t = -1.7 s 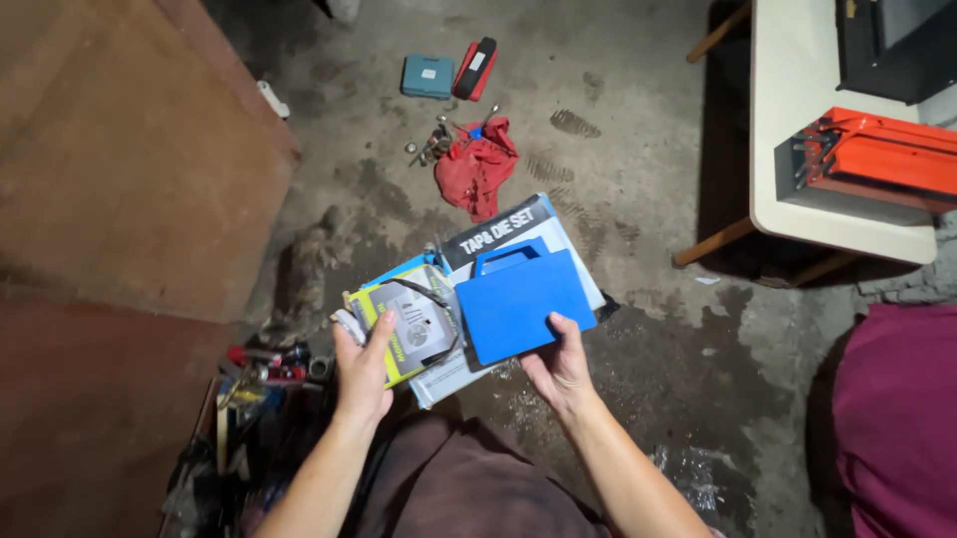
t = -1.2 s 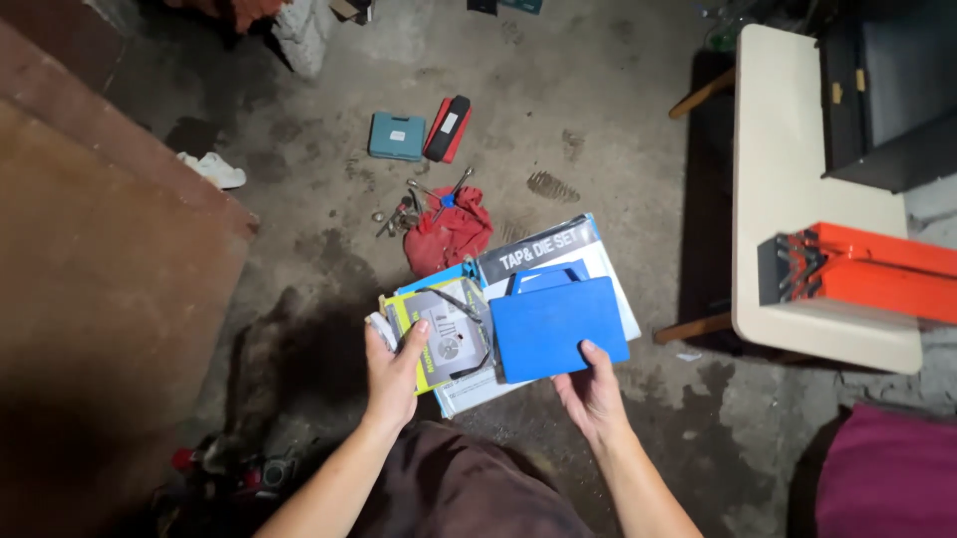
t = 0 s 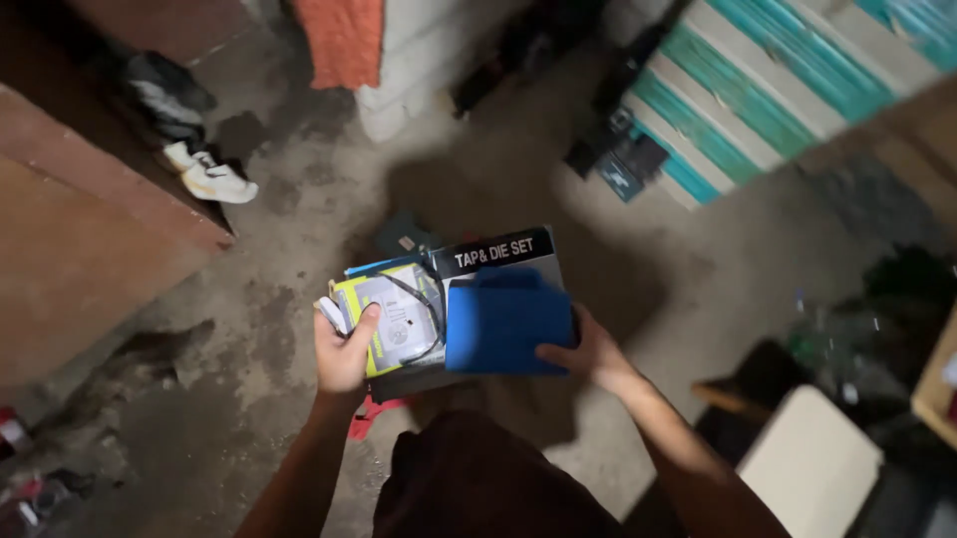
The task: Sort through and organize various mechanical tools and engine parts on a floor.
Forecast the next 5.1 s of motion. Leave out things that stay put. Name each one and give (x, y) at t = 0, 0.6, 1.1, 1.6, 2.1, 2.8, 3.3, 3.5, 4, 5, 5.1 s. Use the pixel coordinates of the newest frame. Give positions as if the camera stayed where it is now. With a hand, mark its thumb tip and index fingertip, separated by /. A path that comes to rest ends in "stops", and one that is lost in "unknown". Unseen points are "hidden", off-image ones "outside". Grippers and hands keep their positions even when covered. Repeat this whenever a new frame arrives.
stack of boxed tool sets with blue case: (453, 311) (465, 173) (455, 219) (445, 234) (446, 234) (343, 306) stops
left hand: (372, 309)/(355, 296) (416, 190)/(390, 200) (424, 244)/(407, 253) (420, 255)/(410, 264) (430, 261)/(412, 271) (403, 364)/(384, 372) outside outside outside outside outside
right hand: (543, 348)/(560, 297) (534, 156)/(526, 147) (499, 192)/(494, 184) (482, 216)/(480, 208) (477, 216)/(468, 203) (410, 260)/(391, 262) (370, 407)/(333, 420) (342, 535)/outside outside outside outside

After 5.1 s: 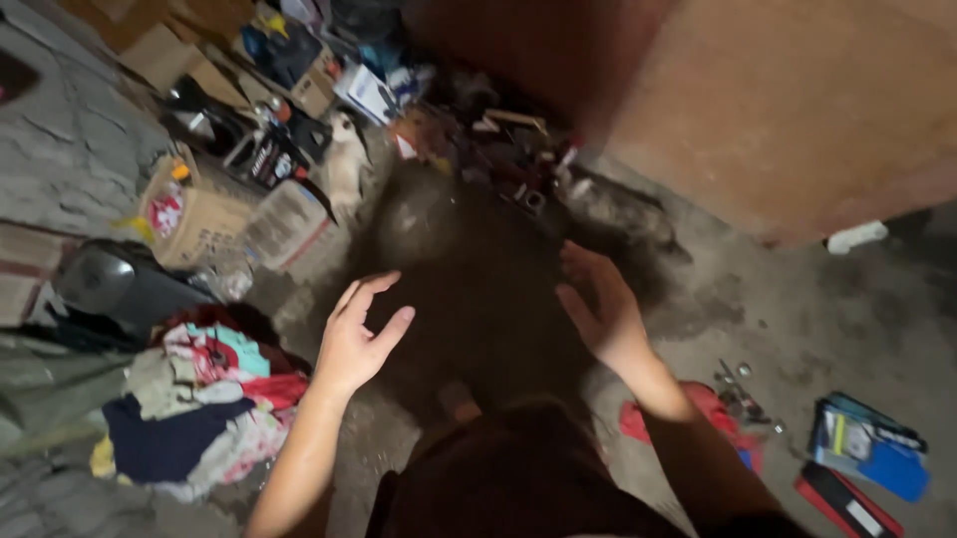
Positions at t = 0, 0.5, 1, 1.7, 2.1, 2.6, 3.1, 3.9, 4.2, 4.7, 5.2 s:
bunch of metal gear pullers: hidden hidden hidden hidden hidden hidden hidden (519, 93) (493, 50) (490, 58) (543, 81)
left hand: (409, 311)/(395, 274) (400, 149)/(398, 121) (419, 24)/(424, 6) (494, 15)/outside (510, 46)/(514, 32) (520, 53)/(525, 40) (517, 61)/(514, 64) (515, 64)/(514, 71) (492, 25)/(489, 27) (492, 23)/(492, 38) (517, 32)/(529, 39)
right hand: (562, 293)/(568, 254) (546, 171)/(556, 141) (564, 46)/(578, 18) (564, 53)/(573, 41) (548, 51)/(552, 37) (530, 81)/(534, 74) (547, 73)/(548, 70) (546, 76)/(553, 62) (530, 43)/(543, 23) (542, 39)/(549, 34) (546, 76)/(547, 71)

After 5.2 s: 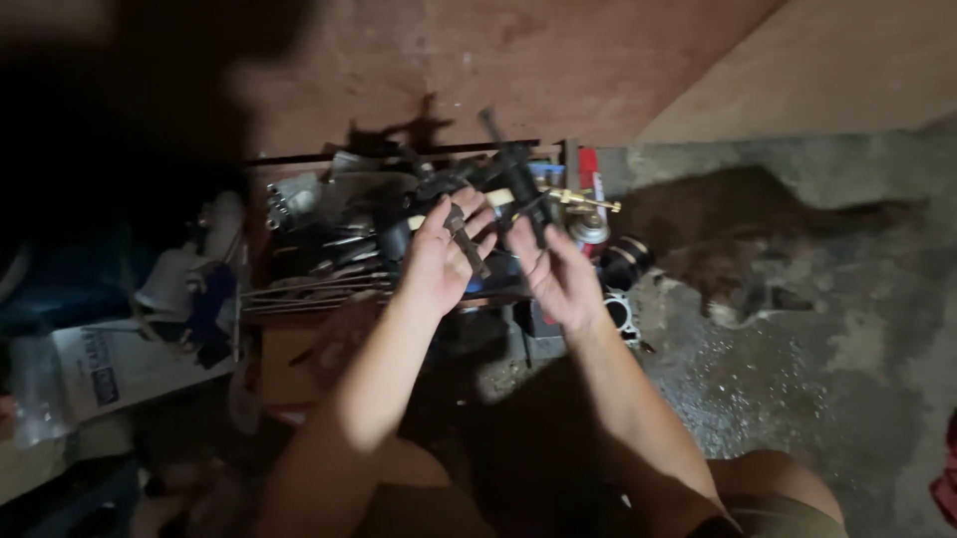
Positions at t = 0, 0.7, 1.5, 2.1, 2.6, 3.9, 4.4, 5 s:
bunch of metal gear pullers: (481, 202) (688, 283) outside outside (867, 520) stops
rubber mallet with wooden handle: (419, 224) (419, 224) (419, 224) (419, 224) (419, 224) (419, 224) (419, 224) (452, 237)
left hand: (442, 200)/(469, 192) (739, 310)/(763, 304) outside outside outside (464, 287)/(450, 264) (465, 264)/(459, 239) (440, 259)/(450, 225)
right hand: (553, 229)/(539, 215) (759, 392)/(767, 333) outside outside outside (585, 305)/(591, 280) (517, 314)/(521, 291) (471, 261)/(455, 222)

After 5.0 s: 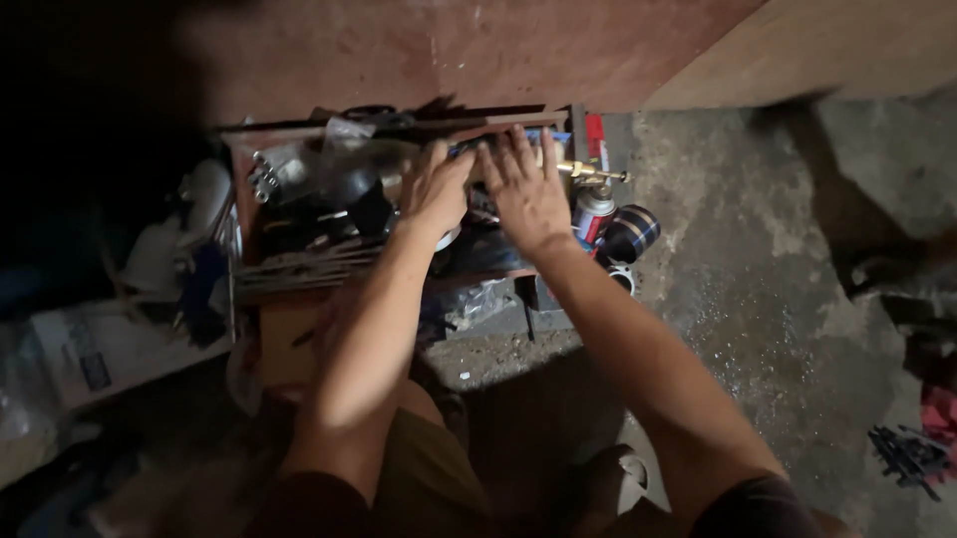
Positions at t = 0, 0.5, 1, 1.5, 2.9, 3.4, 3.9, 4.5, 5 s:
rubber mallet with wooden handle: (471, 167) (433, 110) (493, 158) (476, 187) (489, 161) (788, 335) outside outside (895, 453)
left hand: (462, 187)/(474, 150) (341, 129)/(306, 85) (343, 198)/(345, 165) (347, 232)/(341, 207) (420, 137)/(400, 122) (811, 295)/(799, 291) outside outside outside
right hand: (500, 184)/(485, 141) (488, 203)/(498, 195) (522, 252)/(527, 257) (512, 253)/(532, 257) (550, 224)/(573, 211) outside outside outside outside

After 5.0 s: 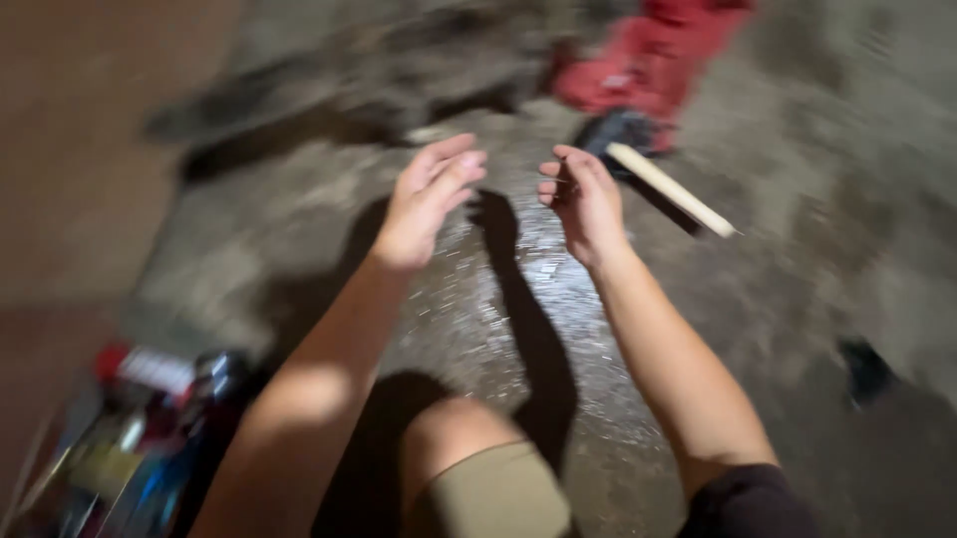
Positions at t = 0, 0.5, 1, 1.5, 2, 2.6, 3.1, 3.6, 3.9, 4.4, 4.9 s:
left hand: (465, 159)/(465, 138) outside outside outside outside outside outside outside outside outside outside
right hand: (574, 157)/(560, 151) (145, 342)/(132, 338) outside outside outside outside outside outside outside outside outside

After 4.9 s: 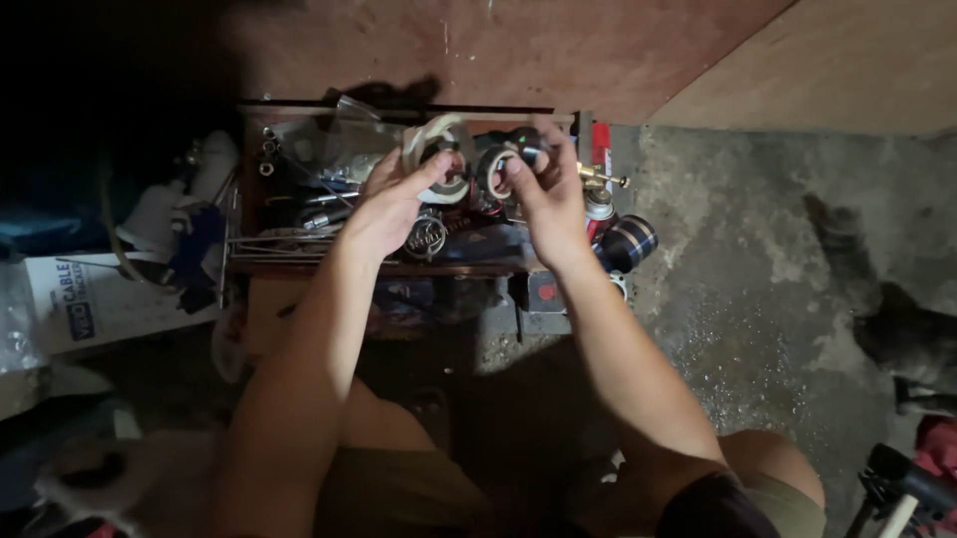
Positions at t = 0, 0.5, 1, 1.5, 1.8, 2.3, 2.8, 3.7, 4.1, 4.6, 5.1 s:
bunch of tape rolls: (441, 158) (488, 163) (506, 166) (584, 208) (695, 363) outside outside outside stops
left hand: (441, 162)/(445, 140) (495, 180)/(499, 142) (518, 183)/(520, 145) (638, 272)/(645, 207) (826, 504)/(835, 409) outside outside outside outside outside outside
right hand: (511, 163)/(530, 121) (519, 183)/(546, 138) (526, 221)/(548, 162) (647, 286)/(727, 237) outside/(906, 434) outside outside outside outside outside outside

